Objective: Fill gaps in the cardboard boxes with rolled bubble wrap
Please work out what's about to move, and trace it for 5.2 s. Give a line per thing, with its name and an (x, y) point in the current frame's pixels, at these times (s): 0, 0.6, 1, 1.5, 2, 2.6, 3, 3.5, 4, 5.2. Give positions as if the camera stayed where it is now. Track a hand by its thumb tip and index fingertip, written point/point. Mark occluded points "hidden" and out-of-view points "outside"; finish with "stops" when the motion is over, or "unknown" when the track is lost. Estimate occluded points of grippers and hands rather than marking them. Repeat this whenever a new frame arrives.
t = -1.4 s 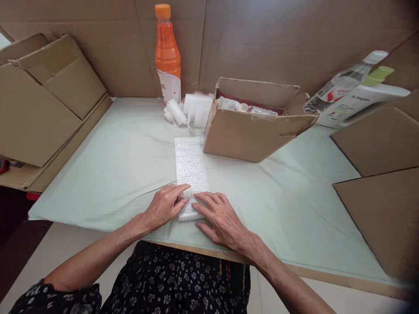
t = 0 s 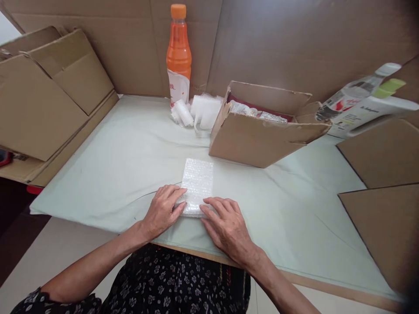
bubble wrap strip: (197, 187) (200, 193) (203, 189) (205, 194) (206, 200) (208, 198) (208, 198) (221, 196) stops
left hand: (184, 203)/(189, 193) (188, 203)/(193, 195) (180, 199)/(177, 182) (205, 206)/(201, 194) (205, 204)/(202, 192) (205, 200)/(201, 191) (203, 200)/(203, 192) (211, 214)/(217, 192) (218, 209)/(219, 189) (215, 195)/(217, 185)
right hand: (205, 215)/(199, 208) (207, 216)/(201, 208) (209, 204)/(205, 197) (206, 211)/(201, 204) (214, 200)/(213, 202) (216, 203)/(218, 207) (214, 208)/(213, 204) (213, 206)/(216, 202) (219, 204)/(219, 200) (231, 198)/(228, 193)

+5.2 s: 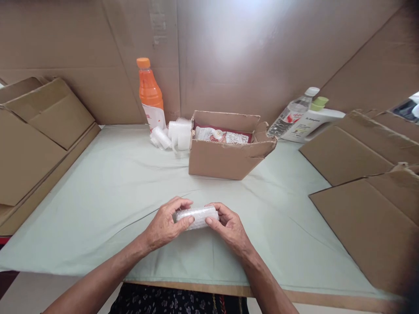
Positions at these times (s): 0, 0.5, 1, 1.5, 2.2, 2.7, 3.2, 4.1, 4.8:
bubble wrap strip: (196, 217) (200, 216) (239, 121) (219, 142) (219, 143) (219, 143) (219, 143) hidden hidden
cardboard box with snack bags: (226, 150) (226, 150) (227, 148) (224, 147) (225, 146) (252, 164) (193, 185) hidden (90, 123)
left hand: (191, 216)/(194, 205) (198, 150)/(207, 139) (194, 158)/(202, 158) (195, 155)/(204, 153) (184, 154)/(180, 130) (214, 180)/(210, 152) (159, 223)/(134, 180) unknown
right hand: (207, 216)/(205, 211) (211, 216)/(210, 213) (249, 129)/(252, 123) (228, 142)/(230, 140) (290, 139)/(296, 128) (282, 181)/(281, 181) (227, 199)/(226, 187) (167, 196)/(163, 181) (162, 202)/(156, 193)

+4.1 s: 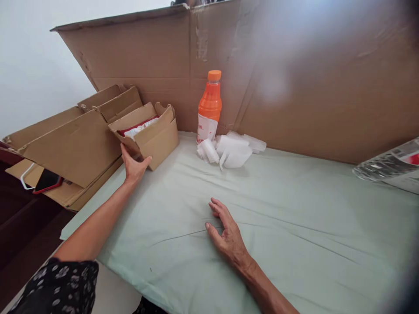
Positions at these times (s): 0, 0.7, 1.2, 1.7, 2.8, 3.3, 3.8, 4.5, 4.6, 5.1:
cardboard box with tissue packs: hidden hidden hidden hidden (348, 259) (323, 221) (319, 218) stops
bubble wrap strip: (234, 152) (234, 152) (234, 152) (234, 152) (234, 152) (234, 152) (236, 154) (217, 196) (209, 215) (232, 282)
right hand: (210, 223)/(208, 204) (203, 228)/(197, 216) outside unknown

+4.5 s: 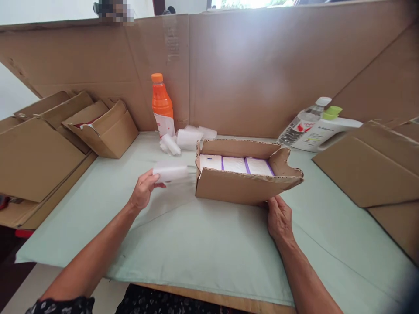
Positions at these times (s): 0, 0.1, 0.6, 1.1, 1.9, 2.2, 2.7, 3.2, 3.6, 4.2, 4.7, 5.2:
bubble wrap strip: (172, 174) (166, 191) (181, 230) (171, 227) (156, 205) (164, 228) (170, 262) (167, 261) (167, 220) (171, 219) (169, 217) (170, 213)
left hand: (161, 173)/(167, 172) (153, 187)/(162, 190) (170, 230)/(182, 228) (156, 262)/(173, 253) (138, 246)/(138, 209) (169, 280)/(183, 256) outside (155, 275)/(167, 268) (151, 223)/(166, 237) (152, 232)/(174, 238) (169, 246)/(173, 235) (159, 233)/(161, 221)
right hand: (266, 192)/(261, 197) (265, 192)/(260, 194) (242, 224)/(236, 224) (181, 208)/(174, 202) (176, 206)/(165, 197) (177, 200)/(168, 190) (182, 198)/(174, 190) (184, 234)/(175, 236) (189, 224)/(182, 220) (184, 220)/(187, 229) (182, 224)/(191, 233) (180, 229)/(178, 233)

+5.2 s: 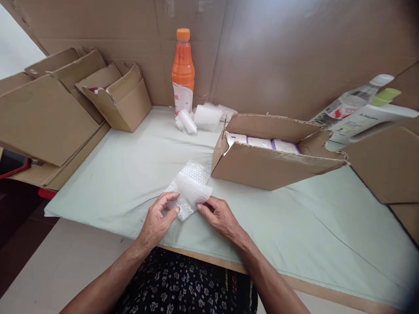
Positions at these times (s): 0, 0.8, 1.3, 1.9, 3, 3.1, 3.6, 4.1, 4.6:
bubble wrap strip: (189, 189) (190, 188) (188, 187) (190, 183) (194, 203) (193, 203) (190, 207) stops
left hand: (178, 206)/(179, 196) (182, 212)/(185, 201) (176, 213)/(180, 204) (170, 205)/(180, 202) (184, 223)/(192, 219) (185, 219)/(192, 215) (184, 221)/(190, 213) (183, 218)/(188, 208) (184, 215)/(188, 209)
right hand: (198, 205)/(196, 208) (204, 198)/(207, 205) (204, 189)/(202, 193) (189, 209)/(185, 207) (200, 221)/(196, 220) (201, 221)/(197, 215) (201, 217)/(195, 214) (195, 218)/(191, 212) (196, 219)/(189, 209)

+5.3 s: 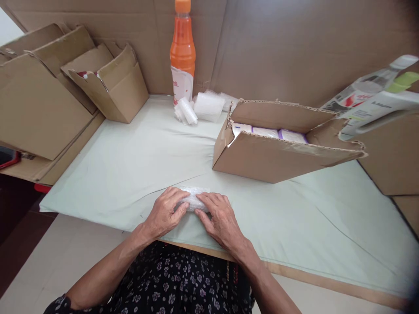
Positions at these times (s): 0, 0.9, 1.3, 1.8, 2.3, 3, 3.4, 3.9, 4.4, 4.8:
bubble wrap strip: (192, 200) (192, 202) (196, 207) (211, 206) (216, 212) (233, 210) (261, 188) (339, 98) (286, 137) (286, 143)
left hand: (187, 202)/(191, 197) (186, 204)/(190, 197) (189, 206)/(193, 202) (201, 213)/(202, 200) (206, 214)/(211, 214) (230, 148)/(251, 121) (209, 157)/(217, 142) (272, 127)/(286, 118) (266, 130)/(270, 138) (266, 139)/(278, 137)
right hand: (198, 208)/(194, 197) (197, 211)/(194, 199) (203, 215)/(201, 198) (211, 207)/(210, 196) (219, 217)/(216, 198) (242, 214)/(237, 203) (268, 192)/(270, 178) (332, 102)/(353, 95) (276, 141)/(294, 141) (292, 133)/(307, 147)

